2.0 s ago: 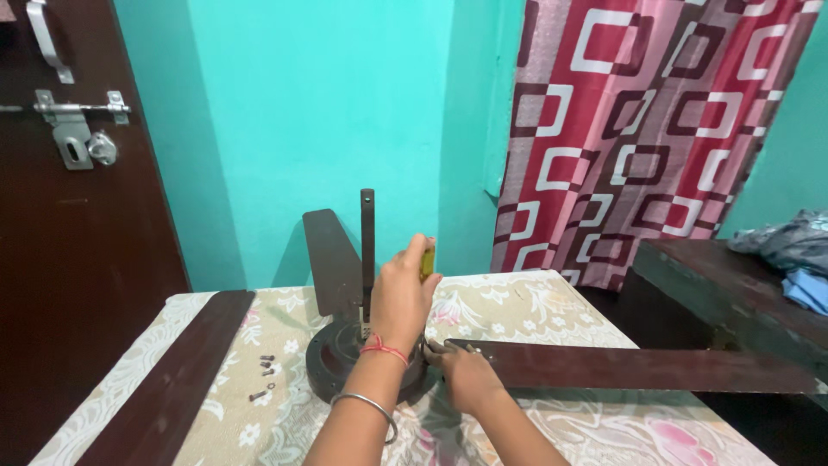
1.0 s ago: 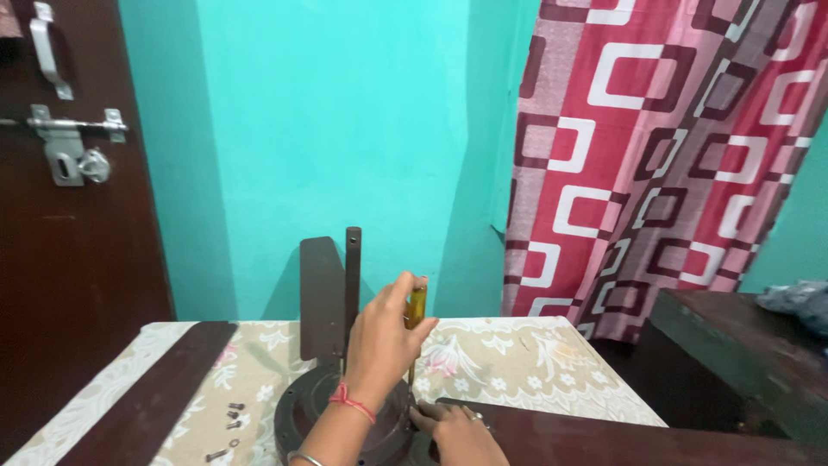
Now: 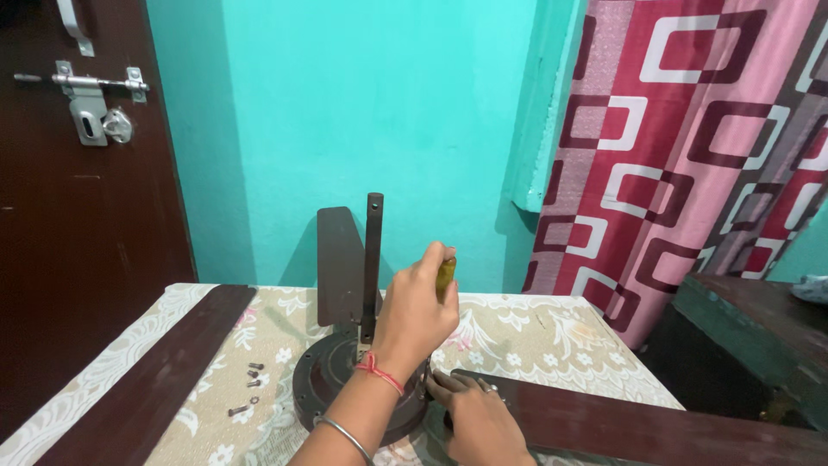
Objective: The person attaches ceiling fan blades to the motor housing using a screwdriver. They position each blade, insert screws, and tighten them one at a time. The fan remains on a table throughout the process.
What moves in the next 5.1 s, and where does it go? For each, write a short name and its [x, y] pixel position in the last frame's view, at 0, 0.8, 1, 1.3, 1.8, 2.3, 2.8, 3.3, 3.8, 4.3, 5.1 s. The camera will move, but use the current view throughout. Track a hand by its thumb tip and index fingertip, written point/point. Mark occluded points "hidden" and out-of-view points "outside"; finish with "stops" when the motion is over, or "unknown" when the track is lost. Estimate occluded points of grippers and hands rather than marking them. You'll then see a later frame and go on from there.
right hand: [463, 431]/[427, 376] [450, 430]/[429, 382] [454, 429]/[429, 379] [443, 428]/[427, 381] [450, 431]/[427, 382] stops

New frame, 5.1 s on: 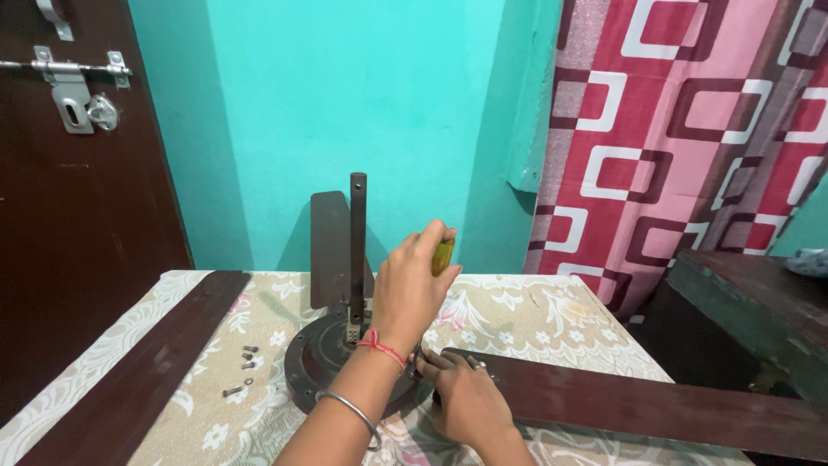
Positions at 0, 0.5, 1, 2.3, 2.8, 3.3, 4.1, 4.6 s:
yellow-handled screwdriver: [437, 271] [435, 271] [449, 280] [432, 276] [419, 280] [422, 276] [432, 282] [426, 291]
left hand: [457, 268]/[445, 235] [453, 268]/[443, 235] [457, 272]/[459, 240] [447, 269]/[435, 236] [433, 270]/[422, 231] [441, 273]/[420, 234] [450, 276]/[434, 232] [437, 283]/[427, 233]

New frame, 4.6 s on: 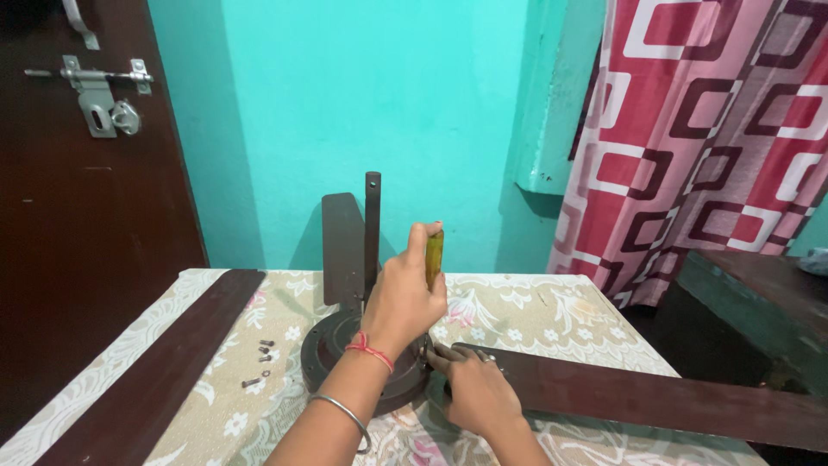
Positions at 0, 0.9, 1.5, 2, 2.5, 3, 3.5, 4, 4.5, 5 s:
left hand: [443, 274]/[434, 226] [457, 269]/[455, 219] [445, 282]/[440, 216] [446, 285]/[443, 217] [447, 287]/[437, 217] [453, 288]/[446, 220] [453, 286]/[453, 221] [443, 285]/[435, 216] stops

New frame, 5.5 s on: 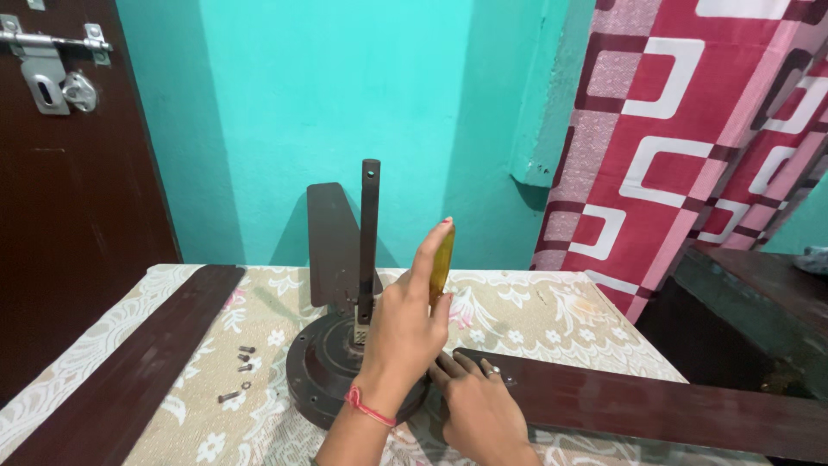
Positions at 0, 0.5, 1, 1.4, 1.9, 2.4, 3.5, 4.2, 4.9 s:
yellow-handled screwdriver: [437, 287] [438, 287] [436, 287] [435, 290] [440, 289] [434, 293] [363, 266] [321, 308] [318, 300]
small dark screw: hidden hidden hidden hidden hidden hidden hidden [421, 379] [278, 324]
left hand: [450, 294]/[442, 218] [448, 290]/[445, 221] [445, 291]/[438, 216] [453, 294]/[439, 220] [460, 298]/[442, 223] [453, 296]/[437, 221] [363, 273]/[365, 203] [321, 321]/[312, 297] [341, 334]/[324, 303]
right hand: [458, 412]/[433, 359] [458, 411]/[433, 361] [460, 411]/[435, 364] [461, 409]/[434, 358] [461, 411]/[431, 359] [463, 412]/[433, 359] [437, 392]/[422, 374] [425, 387]/[427, 376] [289, 333]/[287, 318]

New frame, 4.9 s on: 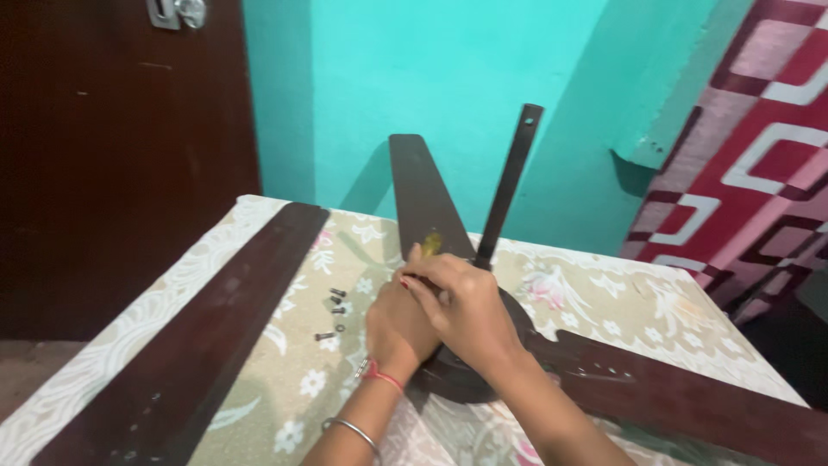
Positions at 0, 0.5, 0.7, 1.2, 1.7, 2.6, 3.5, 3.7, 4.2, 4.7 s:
yellow-handled screwdriver: [426, 254] [423, 256] [425, 257] [425, 258] [428, 259] [420, 263] [490, 225] [576, 264] [586, 269] [592, 269]
dark brown fan blade: [712, 408] [712, 408] [712, 408] [712, 408] [712, 408] [712, 408] [750, 450] outside outside outside
small dark screw: [402, 273] [332, 268] [313, 295] [307, 309] [308, 313] [310, 320] stops
left hand: [446, 293]/[431, 259] [441, 290]/[416, 258] [442, 290]/[410, 247] [438, 290]/[411, 246] [438, 287]/[416, 248] [419, 282]/[412, 251] [505, 229]/[494, 188] [582, 271]/[569, 191] [588, 272]/[597, 201] [596, 276]/[610, 200]
right hand: [411, 285]/[411, 269] [337, 274]/[331, 267] [317, 302]/[309, 297] [309, 322]/[301, 310] [296, 307]/[286, 295] [545, 331]/[558, 306] [530, 390]/[533, 337] [527, 394]/[535, 343] [535, 411]/[534, 356] [535, 401]/[540, 364]

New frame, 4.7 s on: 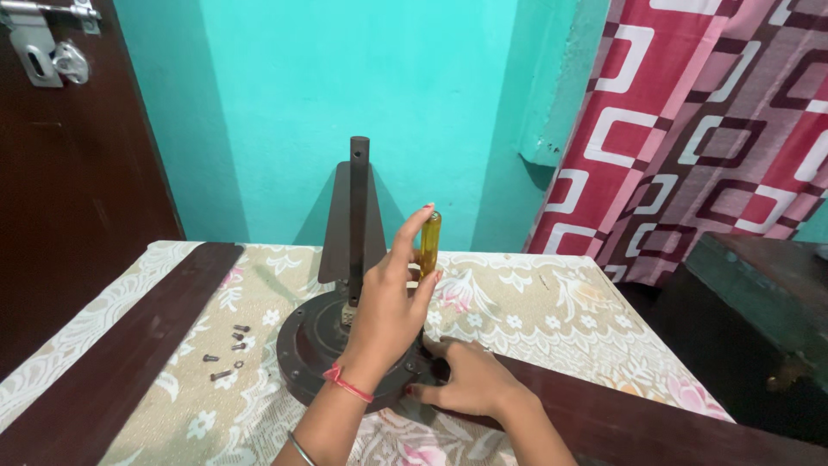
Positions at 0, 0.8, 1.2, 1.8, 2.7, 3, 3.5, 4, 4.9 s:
yellow-handled screwdriver: [427, 267] [438, 262] [447, 262] [448, 262] [437, 262] stops
dark brown fan blade: [634, 425] [634, 425] [634, 425] [634, 425] [607, 347] [603, 343] [593, 334] [600, 335] [605, 330]
left hand: [437, 273]/[426, 204] [452, 262]/[452, 198] [457, 264]/[469, 197] [464, 266]/[469, 204] [454, 264]/[449, 201] [439, 260]/[439, 197] [446, 267]/[445, 194] stops
right hand: [414, 398]/[428, 362] [434, 423]/[438, 347] [435, 423]/[435, 346] [445, 426]/[438, 349] [502, 317]/[535, 288] [549, 354]/[617, 378] [494, 354]/[486, 346] [490, 357]/[497, 340] [491, 354]/[502, 337]

